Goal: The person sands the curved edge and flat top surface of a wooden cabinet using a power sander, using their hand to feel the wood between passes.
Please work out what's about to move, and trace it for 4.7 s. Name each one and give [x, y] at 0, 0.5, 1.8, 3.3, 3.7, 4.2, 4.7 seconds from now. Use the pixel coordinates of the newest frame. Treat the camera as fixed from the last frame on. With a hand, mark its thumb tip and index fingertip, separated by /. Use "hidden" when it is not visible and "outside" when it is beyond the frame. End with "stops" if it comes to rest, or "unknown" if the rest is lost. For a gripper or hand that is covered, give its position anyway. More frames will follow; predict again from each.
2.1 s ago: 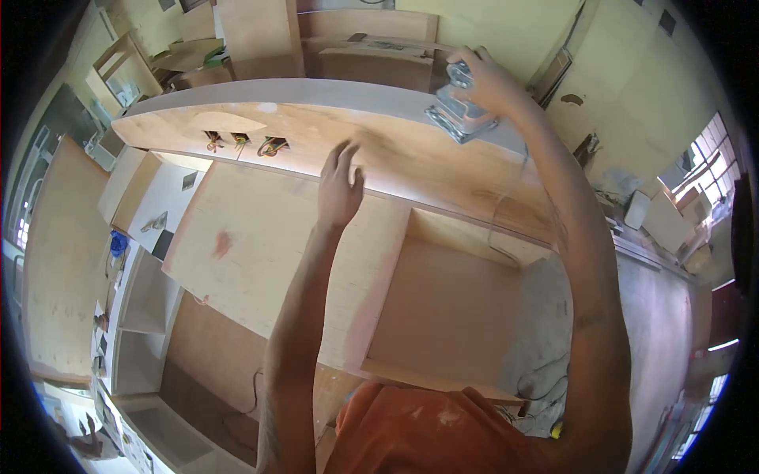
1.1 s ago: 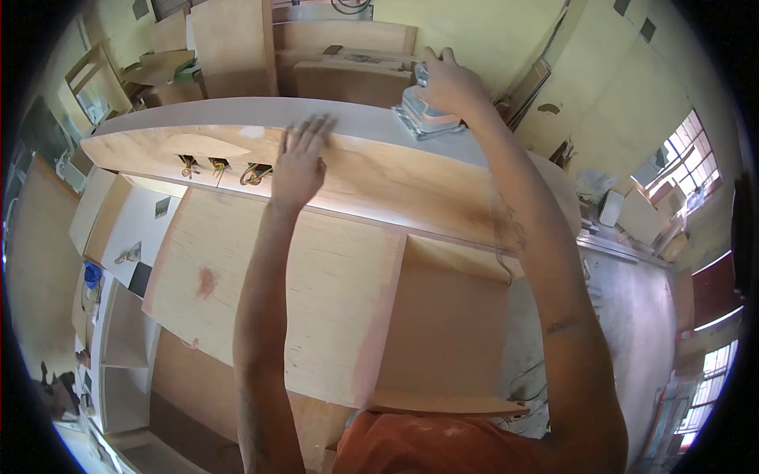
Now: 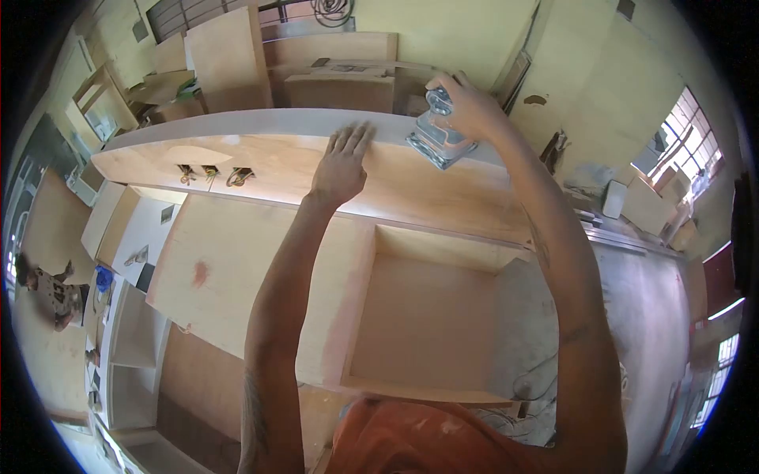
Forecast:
blue-grey power sander: [441, 132] [509, 137] [385, 113] [305, 107] [412, 112] [520, 138] [404, 102]
left hand: [355, 165]/[368, 126] [329, 150]/[320, 112] [301, 160]/[273, 120] [286, 148]/[259, 115] [314, 159]/[297, 117] [389, 164]/[392, 125] [286, 148]/[265, 121]
right hand: [439, 123]/[436, 87] [504, 123]/[514, 93] [380, 100]/[377, 70] [295, 99]/[288, 69] [407, 104]/[404, 73] [517, 124]/[528, 96] [393, 87]/[401, 55]

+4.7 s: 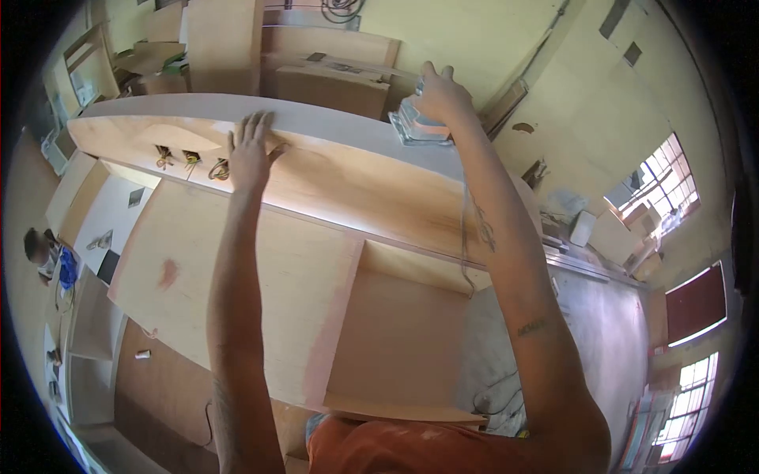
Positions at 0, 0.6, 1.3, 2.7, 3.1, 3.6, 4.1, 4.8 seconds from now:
blue-grey power sander: [422, 118] [314, 107] [499, 168] [318, 107] [314, 110] [391, 133] [497, 171] [352, 108]
left hand: [285, 146]/[267, 112] [288, 147]/[259, 113] [277, 155]/[261, 113] [285, 158]/[256, 117] [287, 158]/[256, 118] [298, 161]/[270, 121] [380, 177]/[379, 133] [286, 146]/[260, 101]
right hand: [414, 101]/[428, 69] [303, 96]/[306, 59] [500, 155]/[509, 126] [311, 94]/[308, 61] [306, 98]/[303, 66] [388, 119]/[383, 83] [504, 158]/[509, 126] [343, 86]/[353, 57]

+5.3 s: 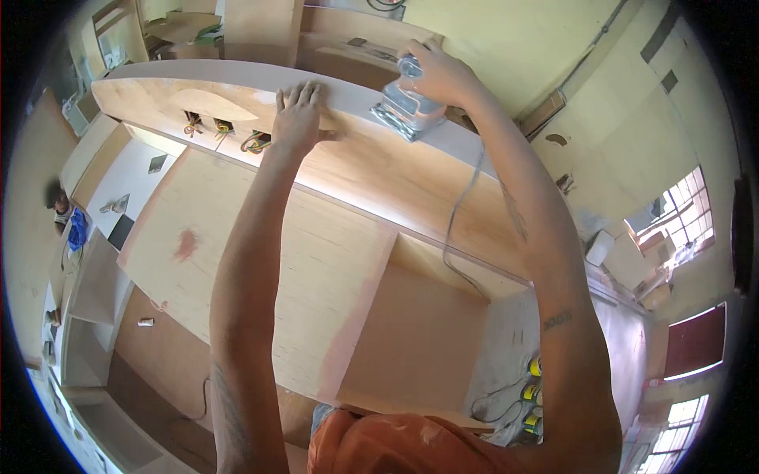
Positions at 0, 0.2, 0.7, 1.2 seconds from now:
blue-grey power sander: [407, 103] [472, 132] [565, 192] [490, 131]
left hand: [339, 135]/[319, 83] [380, 154]/[370, 98] [400, 157]/[402, 100] [407, 156]/[401, 99]
right hand: [404, 84]/[405, 54] [474, 115]/[475, 84] [571, 177]/[580, 152] [487, 112]/[496, 82]

